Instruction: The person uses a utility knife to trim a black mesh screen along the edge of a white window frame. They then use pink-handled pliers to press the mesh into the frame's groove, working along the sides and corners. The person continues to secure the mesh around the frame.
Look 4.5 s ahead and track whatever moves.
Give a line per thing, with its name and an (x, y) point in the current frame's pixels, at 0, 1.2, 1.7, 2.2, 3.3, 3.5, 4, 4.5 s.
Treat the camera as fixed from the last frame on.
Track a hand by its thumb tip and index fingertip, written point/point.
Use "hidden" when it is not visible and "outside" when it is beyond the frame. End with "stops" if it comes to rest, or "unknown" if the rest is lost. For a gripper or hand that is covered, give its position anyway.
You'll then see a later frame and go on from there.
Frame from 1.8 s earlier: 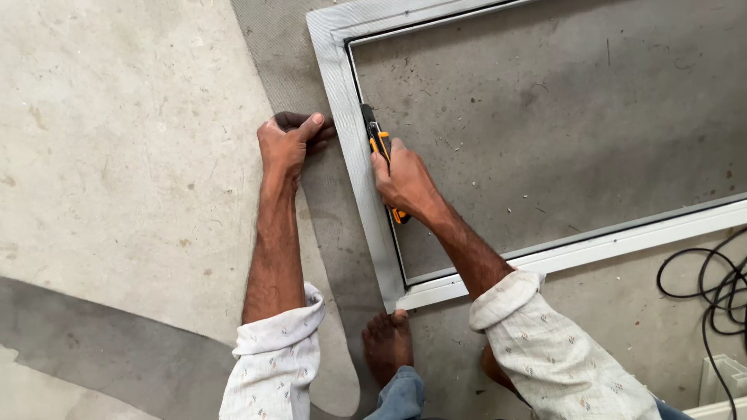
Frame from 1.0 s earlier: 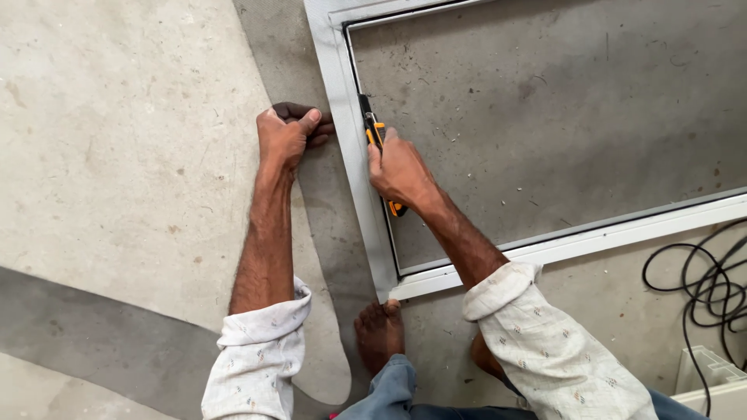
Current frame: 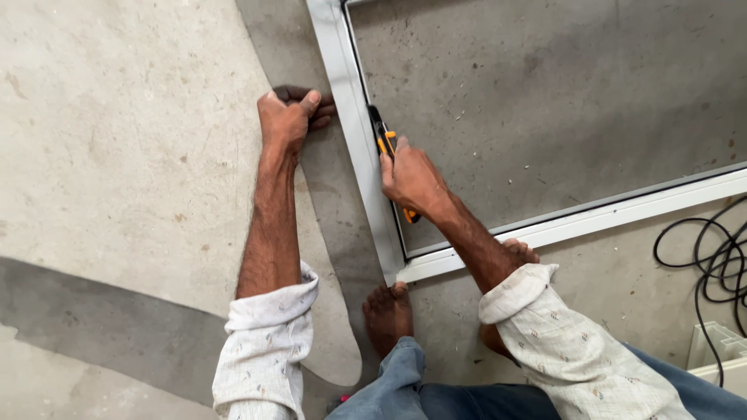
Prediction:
orange and black utility knife: (390, 152) (394, 172) (400, 185) (410, 211) (415, 221) (415, 228) (420, 239) (420, 251)
black mesh screen with trailing strip: (343, 228) (345, 230) (345, 230) (348, 230) (363, 254) (359, 258) (353, 250) (352, 248)
left hand: (316, 92)/(318, 95) (330, 117)/(330, 121) (327, 113)/(330, 116) (334, 119)/(334, 123) (355, 186)/(351, 189) stops
right hand: (384, 158)/(397, 157) (389, 181)/(400, 179) (396, 194)/(406, 193) (406, 219)/(418, 216) (415, 232)/(428, 228) (415, 240)/(427, 233) (418, 251)/(430, 247) (417, 262)/(428, 259)

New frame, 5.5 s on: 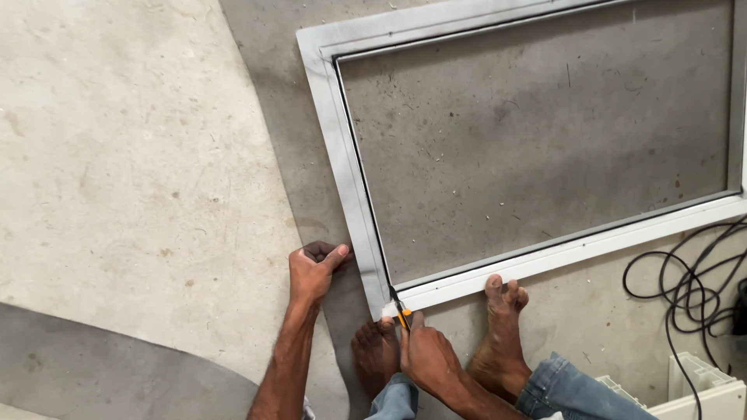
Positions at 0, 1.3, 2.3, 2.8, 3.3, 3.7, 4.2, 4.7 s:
orange and black utility knife: (405, 320) (415, 328) (719, 353) hidden hidden hidden hidden hidden
pink-handled pliers: outside outside outside outside outside outside (466, 411) outside
black mesh screen with trailing strip: (344, 309) (334, 316) (306, 381) outside stops
left hand: (347, 247)/(344, 254) (352, 263)/(349, 267) (437, 342)/(445, 324) (304, 375)/(306, 364) (296, 402)/(284, 414) (400, 292)/(390, 296) (430, 368)/(429, 350) (460, 360)/(446, 347)
right hand: (402, 332)/(414, 331) (417, 341)/(427, 339) (668, 357)/(665, 343) (587, 223)/(574, 199) (522, 171)/(515, 155) (503, 231)/(488, 212) (522, 299)/(470, 266) outside/(449, 300)

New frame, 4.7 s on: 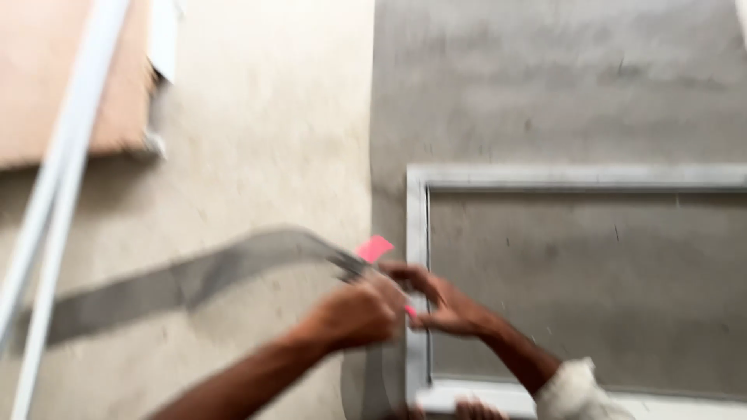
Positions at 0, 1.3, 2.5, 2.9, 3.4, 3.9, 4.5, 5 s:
pink-handled pliers: (373, 268) (467, 281) (449, 365) (447, 377) (446, 372) (446, 367) (448, 366) (474, 354)
black mesh screen with trailing strip: (263, 253) (263, 253) (349, 238) (342, 241) (344, 240) (345, 237) (348, 234) (318, 250)
left hand: (380, 300)/(374, 288) (453, 274)/(464, 289) (413, 375)/(411, 365) (412, 365)/(404, 369) (412, 359)/(403, 363) (411, 355)/(403, 358) (412, 353)/(403, 354) (411, 324)/(408, 315)
right hand: (412, 326)/(386, 267) (484, 297)/(452, 290) (448, 380)/(443, 380) (453, 391)/(442, 392) (452, 380)/(439, 382) (453, 372)/(436, 381) (450, 371)/(442, 382) (472, 326)/(462, 323)

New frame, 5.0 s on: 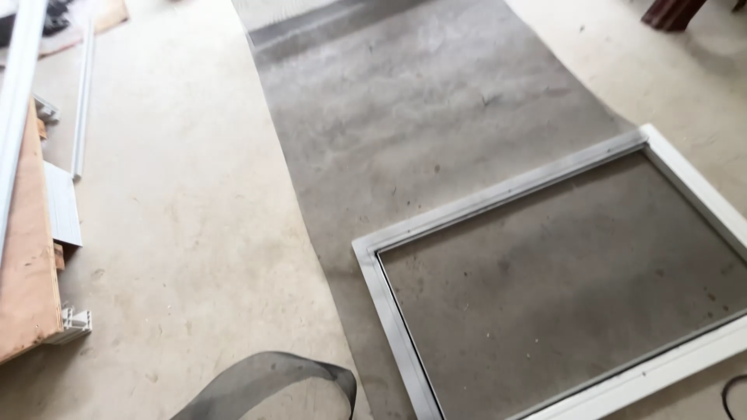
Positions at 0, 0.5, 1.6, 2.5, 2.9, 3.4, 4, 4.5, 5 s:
pink-handled pliers: (472, 408) (499, 394) outside outside outside outside outside outside outside
black mesh screen with trailing strip: (280, 365) (246, 378) (284, 348) (287, 343) (284, 344) (283, 344) (277, 346) (272, 336) (271, 337)
left hand: (404, 383)/(398, 375) (421, 381)/(414, 360) outside outside outside outside outside outside/(395, 412) outside
right hand: (460, 369)/(449, 365) (483, 312)/(451, 298) outside outside outside outside outside outside outside

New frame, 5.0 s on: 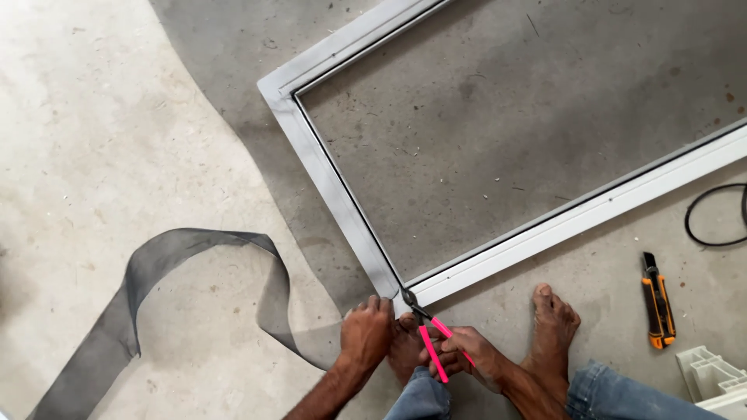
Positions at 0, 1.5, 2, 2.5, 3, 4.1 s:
pink-handled pliers: (430, 327) (413, 313) (412, 308) stops
black mesh screen with trailing strip: (228, 238) (243, 247) (245, 249) (247, 252) (247, 251) (249, 246)
left hand: (384, 313)/(379, 303) (379, 308)/(371, 312) (380, 309)/(370, 313) (372, 309)/(363, 314) (367, 311)/(356, 317) (362, 303)/(353, 306)
right hand: (445, 342)/(423, 336) (428, 318)/(403, 329) (431, 312)/(402, 327) (426, 316)/(400, 332) (426, 312)/(402, 326) (425, 310)/(397, 326)

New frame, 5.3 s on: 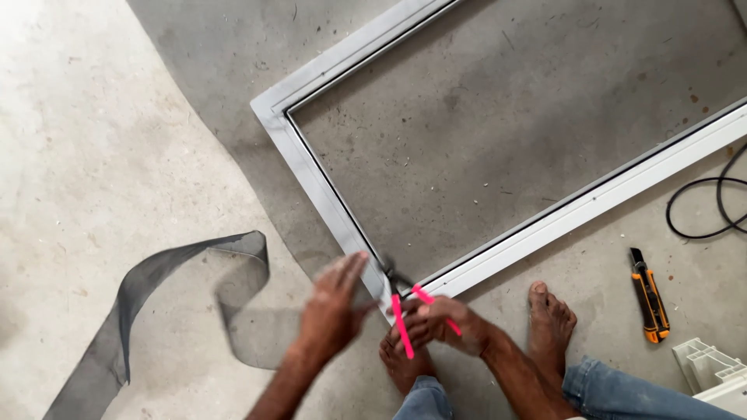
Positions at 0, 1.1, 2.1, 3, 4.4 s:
pink-handled pliers: (406, 299) (421, 280) (418, 271) (424, 273) (390, 251)
black mesh screen with trailing strip: (247, 244) (239, 231) (251, 238) (220, 228) (226, 213)
left hand: (368, 299)/(363, 260) (368, 331)/(363, 327) (347, 309)/(330, 312) (361, 301)/(354, 291) (351, 265)/(343, 269)
right hand: (424, 306)/(391, 311) (426, 321)/(451, 264) (434, 302)/(445, 250) (440, 312)/(444, 257) (398, 286)/(409, 241)

